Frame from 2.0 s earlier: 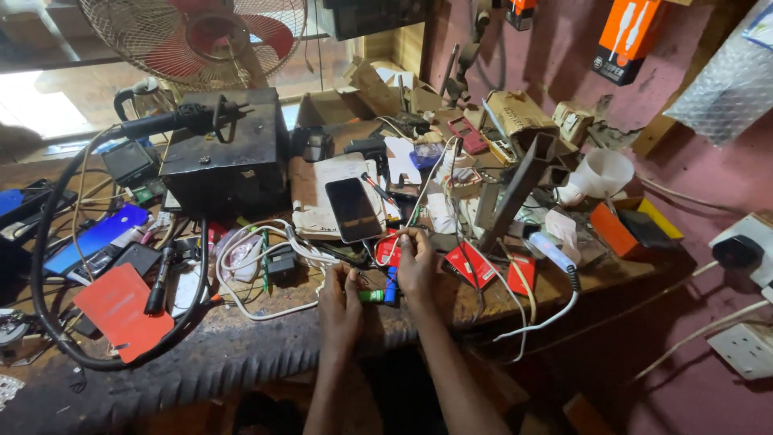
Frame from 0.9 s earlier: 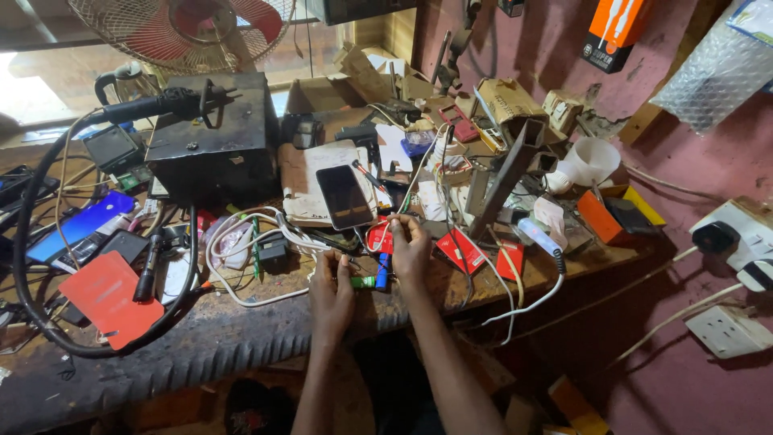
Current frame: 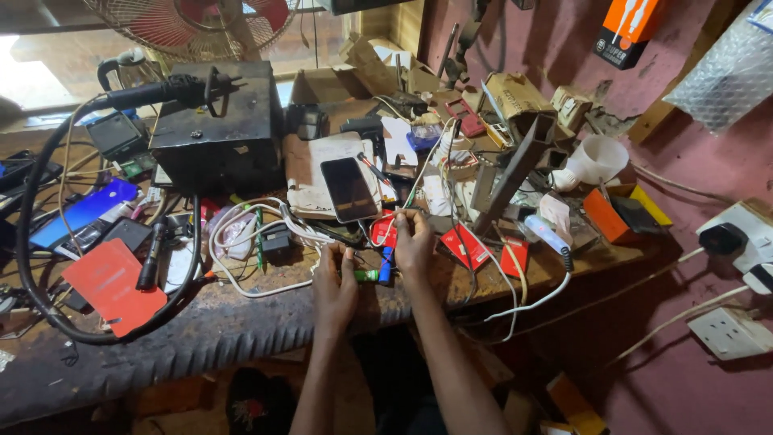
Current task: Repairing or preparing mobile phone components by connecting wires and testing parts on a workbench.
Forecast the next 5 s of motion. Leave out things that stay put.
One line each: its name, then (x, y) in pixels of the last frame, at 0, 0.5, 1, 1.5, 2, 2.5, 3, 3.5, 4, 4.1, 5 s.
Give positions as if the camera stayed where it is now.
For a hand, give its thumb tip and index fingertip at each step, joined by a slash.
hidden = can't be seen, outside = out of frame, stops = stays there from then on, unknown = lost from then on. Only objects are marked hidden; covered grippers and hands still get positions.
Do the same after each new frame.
left hand: (344, 251)/(347, 254) (348, 252)/(350, 257) (348, 253)/(349, 257) (347, 254)/(349, 257) (346, 254)/(349, 258) (346, 253)/(348, 257) (337, 254)/(341, 256) (338, 252)/(340, 259) (338, 252)/(340, 261) (338, 253)/(340, 256) (327, 254)/(332, 256)
right hand: (402, 217)/(395, 216) (401, 217)/(395, 216) (399, 220)/(393, 216) (400, 220)/(394, 215) (399, 218)/(394, 213) (401, 218)/(396, 214) (399, 219)/(394, 215) (400, 216)/(396, 216) (398, 217)/(395, 214) (400, 218)/(405, 206) (432, 244)/(450, 221)

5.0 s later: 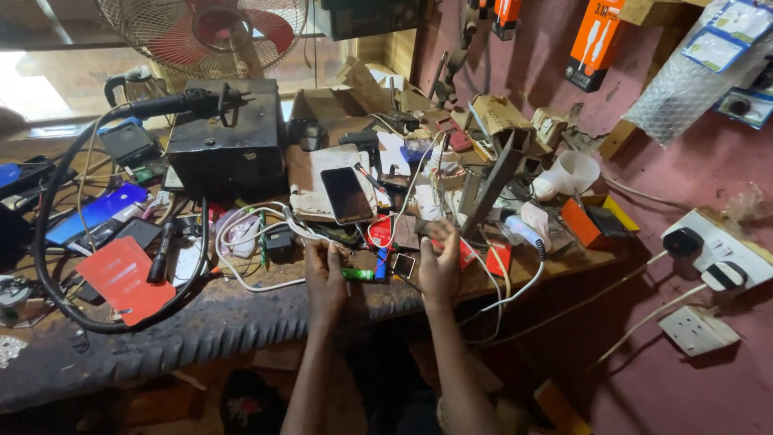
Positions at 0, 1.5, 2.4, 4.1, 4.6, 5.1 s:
green cylindrical battery: (358, 274) (352, 276) (282, 398) hidden hidden (343, 398)
thin red wire: hidden hidden (311, 351) hidden hidden (351, 386)
left hand: (328, 247)/(333, 249) (298, 260)/(310, 246) (271, 362)/(284, 364) unknown
right hand: (424, 240)/(440, 220) (360, 288)/(361, 271) (292, 411)/(289, 398) unknown

